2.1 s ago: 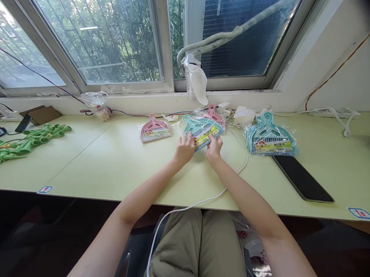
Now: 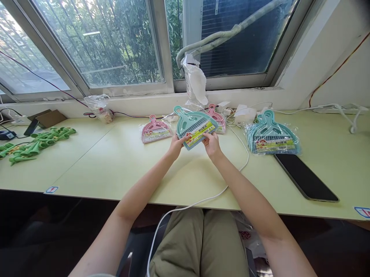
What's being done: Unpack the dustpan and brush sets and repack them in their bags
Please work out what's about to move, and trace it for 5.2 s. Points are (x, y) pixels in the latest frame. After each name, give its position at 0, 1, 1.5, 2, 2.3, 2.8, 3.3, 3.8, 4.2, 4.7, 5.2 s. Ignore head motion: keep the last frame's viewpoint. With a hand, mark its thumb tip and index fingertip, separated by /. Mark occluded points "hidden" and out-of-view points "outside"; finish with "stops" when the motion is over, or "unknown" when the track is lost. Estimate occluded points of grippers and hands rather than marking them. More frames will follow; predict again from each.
left hand: (190, 137)/(184, 128) (191, 135)/(190, 133) (195, 139)/(194, 135) (196, 139)/(195, 135) (196, 139)/(195, 135) (196, 138)/(195, 135) (193, 137)/(192, 133) (194, 137)/(192, 133) (193, 134)/(197, 134) (193, 136)/(192, 133) (190, 136)/(187, 132)
right hand: (203, 133)/(207, 128) (201, 132)/(206, 127) (208, 129)/(208, 126) (211, 124)/(210, 125) (210, 125)/(209, 126) (211, 126)/(209, 126) (208, 125)/(207, 126) (203, 130)/(206, 126) (205, 129)/(209, 124) (205, 130)/(208, 126) (207, 127)/(205, 128)

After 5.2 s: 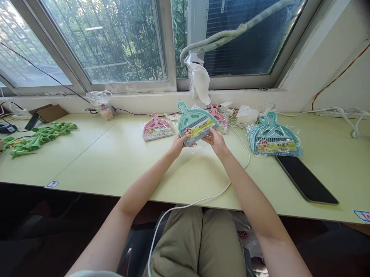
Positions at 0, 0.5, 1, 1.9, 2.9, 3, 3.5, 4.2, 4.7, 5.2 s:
teal dustpan and brush set in clear bag: (196, 125) (188, 129) (190, 131) (192, 132) (193, 130) (193, 131) (195, 133) (194, 127) stops
left hand: (192, 135)/(189, 131) (180, 136)/(181, 134) (183, 139)/(184, 137) (187, 144)/(185, 142) (187, 146)/(185, 141) (187, 147)/(186, 142) (189, 146)/(187, 141) (185, 137)/(182, 123) (183, 131)/(181, 131) (187, 133)/(181, 131)
right hand: (209, 127)/(207, 128) (208, 135)/(204, 129) (209, 129)/(207, 131) (209, 129)/(206, 130) (209, 131)/(216, 120) (207, 135)/(208, 127) (206, 135)/(205, 133) (206, 132)/(206, 129) (202, 132)/(202, 128) (200, 133)/(204, 127)

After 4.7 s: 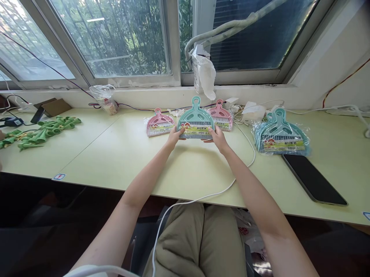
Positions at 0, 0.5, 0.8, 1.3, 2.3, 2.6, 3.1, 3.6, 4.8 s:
teal dustpan and brush set in clear bag: (195, 123) (197, 122) (196, 123) (196, 123) (195, 127) (196, 129) (195, 128) (171, 129) (160, 123)
left hand: (187, 127)/(185, 127) (191, 130)/(185, 127) (192, 131)/(183, 127) (188, 128)/(185, 127) (187, 132)/(182, 130) (189, 134)/(185, 133) (187, 136)/(184, 132) (166, 136)/(163, 134) (158, 127)/(157, 123)
right hand: (207, 128)/(207, 124) (204, 129)/(209, 124) (206, 129)/(210, 121) (208, 128)/(208, 125) (206, 135)/(207, 135) (208, 135)/(208, 133) (207, 134)/(207, 133) (200, 138)/(200, 133) (201, 143)/(198, 142)

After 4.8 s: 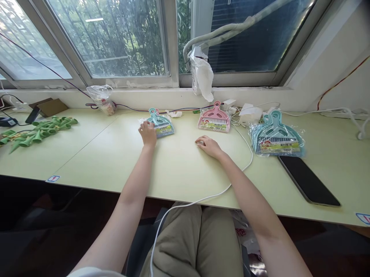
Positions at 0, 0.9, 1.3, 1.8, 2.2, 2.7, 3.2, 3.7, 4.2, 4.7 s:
teal dustpan and brush set in clear bag: (158, 125) (157, 126) (153, 125) (149, 124) (149, 123) (152, 120) stops
left hand: (156, 129)/(154, 125) (161, 131)/(164, 131) (162, 130)/(164, 131) (161, 130)/(162, 128) (162, 131)/(164, 131) (163, 136)/(164, 135) (158, 138)/(156, 132) (160, 138)/(161, 132) (160, 138)/(160, 131) (158, 139)/(153, 132)
right hand: (198, 144)/(196, 144) (198, 145)/(195, 143) (189, 146)/(184, 145) (168, 139)/(163, 135) (168, 139)/(162, 134) (166, 139)/(163, 131) (168, 138)/(164, 131) (167, 138)/(164, 131) (166, 135)/(163, 130) (169, 134)/(167, 127)

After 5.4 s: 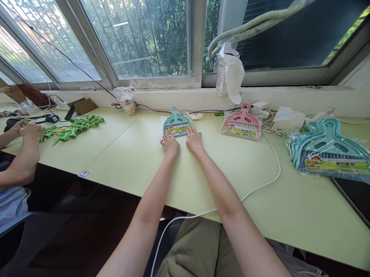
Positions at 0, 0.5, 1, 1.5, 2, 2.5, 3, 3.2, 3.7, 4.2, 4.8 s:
left hand: (173, 141)/(172, 135) (176, 140)/(174, 132) (178, 140)/(178, 132) (180, 139)/(181, 132) (180, 139)/(181, 132) (178, 139)/(177, 132) (180, 138)/(180, 131) (184, 136)/(185, 130) (184, 135)/(186, 129) (182, 136)/(182, 129) (181, 136)/(180, 129)

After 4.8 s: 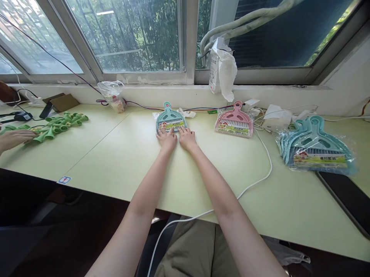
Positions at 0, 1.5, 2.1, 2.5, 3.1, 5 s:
right hand: (180, 136)/(179, 129) (181, 136)/(179, 129) (181, 136)/(178, 129) (181, 136)/(178, 129) (181, 136)/(179, 129) (251, 131)/(252, 131)

